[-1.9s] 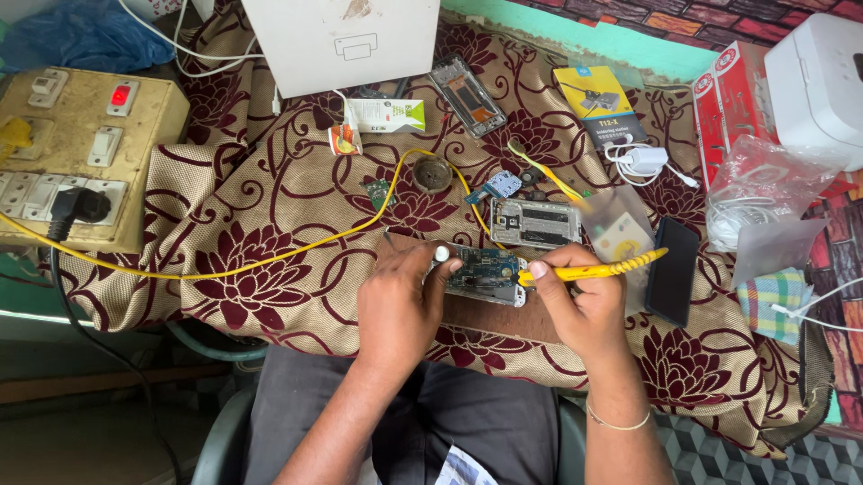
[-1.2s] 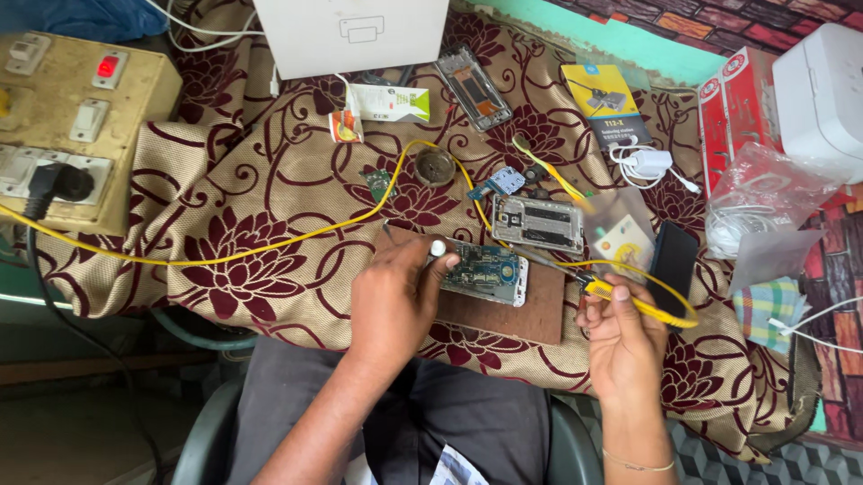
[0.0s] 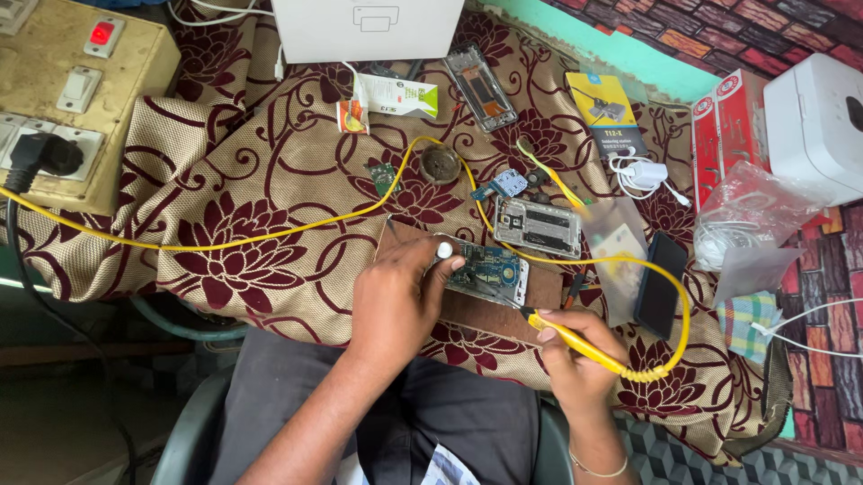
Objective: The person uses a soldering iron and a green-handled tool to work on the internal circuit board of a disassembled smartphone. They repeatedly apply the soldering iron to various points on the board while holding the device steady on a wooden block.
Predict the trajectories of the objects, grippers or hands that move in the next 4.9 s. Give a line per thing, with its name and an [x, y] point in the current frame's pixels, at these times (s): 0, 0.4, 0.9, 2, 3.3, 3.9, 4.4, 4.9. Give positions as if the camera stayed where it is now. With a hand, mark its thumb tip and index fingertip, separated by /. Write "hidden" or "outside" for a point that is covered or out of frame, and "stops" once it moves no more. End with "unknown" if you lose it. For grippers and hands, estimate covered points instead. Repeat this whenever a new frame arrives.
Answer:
yellow soldering iron: [566, 335] [562, 342] [561, 347] [576, 329] [552, 355] [551, 353] stops
green-handled tool with white cap: [444, 252] [442, 251] [427, 250] stops
left hand: [457, 261]/[444, 253] [456, 257]/[442, 250] [434, 246]/[431, 242] [431, 240]/[418, 240] stops
right hand: [549, 328]/[551, 315] [544, 332]/[543, 318] [541, 335]/[542, 324] [555, 322]/[556, 311] [531, 339]/[537, 328] [531, 338]/[534, 328] [530, 335]/[533, 322] [525, 340]/[529, 328]

